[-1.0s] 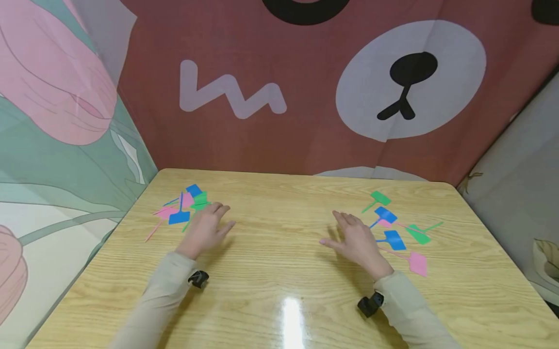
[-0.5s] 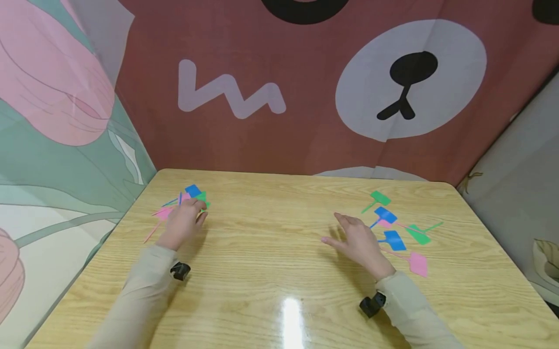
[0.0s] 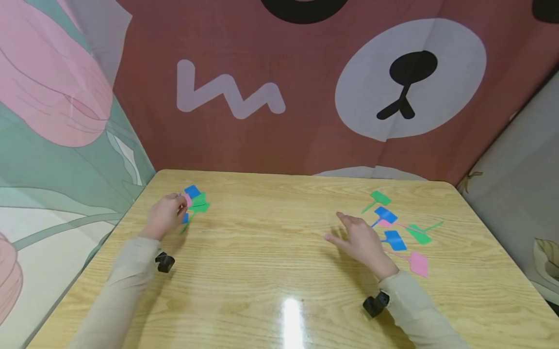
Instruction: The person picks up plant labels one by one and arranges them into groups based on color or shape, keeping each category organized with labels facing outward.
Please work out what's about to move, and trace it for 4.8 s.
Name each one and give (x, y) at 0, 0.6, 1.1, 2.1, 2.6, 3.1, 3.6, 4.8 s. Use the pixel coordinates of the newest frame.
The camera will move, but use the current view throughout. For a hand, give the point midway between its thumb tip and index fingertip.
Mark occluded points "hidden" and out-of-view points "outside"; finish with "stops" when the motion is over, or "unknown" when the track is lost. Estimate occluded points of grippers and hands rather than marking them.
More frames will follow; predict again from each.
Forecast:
blue T-shaped plant label: (184, 219) (184, 219) (181, 218) (179, 220) (176, 222) (174, 218) (179, 208) (223, 194)
left hand: (187, 210) (183, 216) (184, 220) (181, 222) (183, 221) (178, 213) (178, 204) (220, 193)
right hand: (334, 225) (336, 226) (336, 227) (336, 228) (335, 228) (337, 228) (338, 227) (349, 228)

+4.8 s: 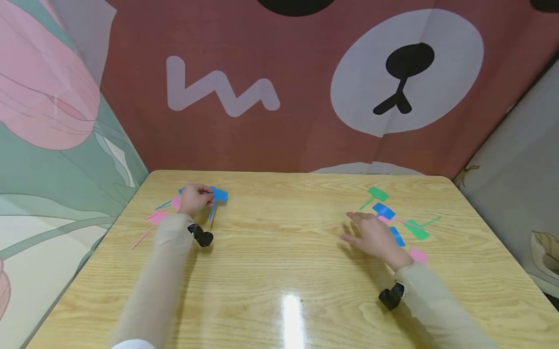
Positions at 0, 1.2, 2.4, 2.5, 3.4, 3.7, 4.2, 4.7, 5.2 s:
blue T-shaped plant label: (218, 195) (231, 190) stops
blue T-shaped plant label: (182, 191) (182, 191) (182, 191) (182, 191) (182, 191) (188, 189) (187, 189) (187, 187) (189, 175)
left hand: (215, 194) (226, 190) (214, 189) (209, 188) (186, 188) (187, 190) (186, 192) (183, 184) (184, 173)
right hand: (346, 226) (348, 224) (347, 226) (347, 227) (350, 228) (355, 231) (360, 235) stops

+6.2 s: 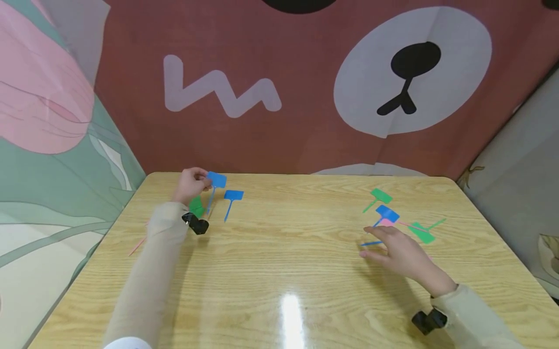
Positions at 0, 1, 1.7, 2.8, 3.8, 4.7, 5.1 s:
blue T-shaped plant label: (217, 180) (248, 190) (257, 193) stops
left hand: (212, 178) (244, 184) (254, 190) (239, 193) (231, 207) stops
right hand: (365, 242) (364, 243) (367, 245) (363, 245) (372, 230) (390, 214) (393, 214)

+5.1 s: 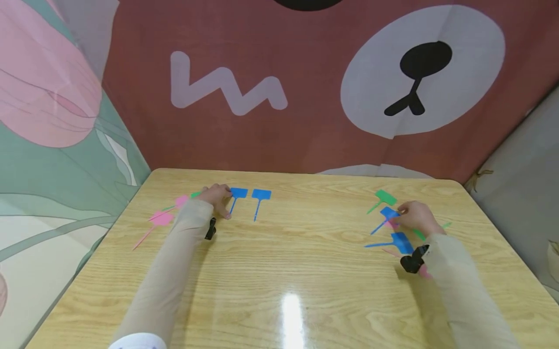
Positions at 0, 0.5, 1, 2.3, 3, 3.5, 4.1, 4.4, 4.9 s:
blue T-shaped plant label: (390, 213) (388, 213) (389, 212) (390, 208) (374, 203) (354, 200) (334, 197) (327, 197) (329, 199)
right hand: (398, 216) (395, 217) (396, 217) (401, 204) (384, 198) (365, 195) (344, 192) (337, 193) (336, 194)

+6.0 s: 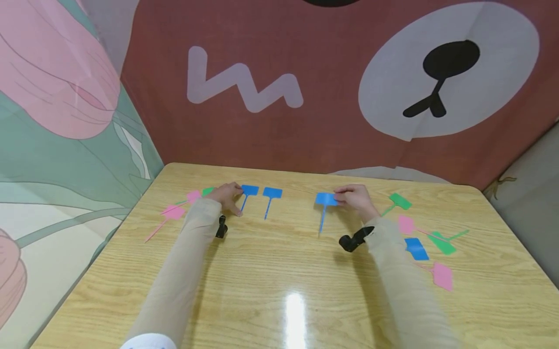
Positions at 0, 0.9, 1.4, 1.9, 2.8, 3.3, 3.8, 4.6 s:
blue T-shaped plant label: (327, 199) (303, 196) (298, 196) stops
right hand: (338, 193) (312, 190) (307, 191) (305, 191) (298, 194) (309, 195) (330, 197) (357, 218)

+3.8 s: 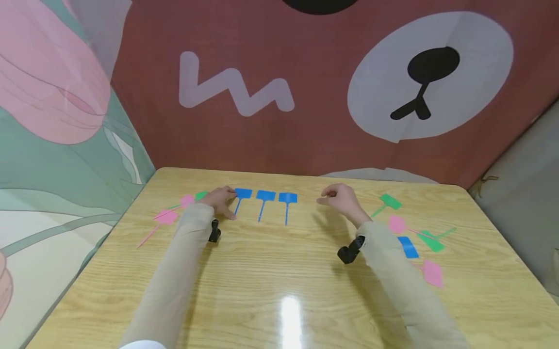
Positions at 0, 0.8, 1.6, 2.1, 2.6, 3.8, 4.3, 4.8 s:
blue T-shaped plant label: (408, 247) (408, 247) (408, 247) (408, 247) (406, 245) (410, 239) (409, 228) (392, 224)
right hand: (322, 198) (348, 218) (385, 238) (397, 242) (414, 249) (419, 249) (420, 233) (405, 223)

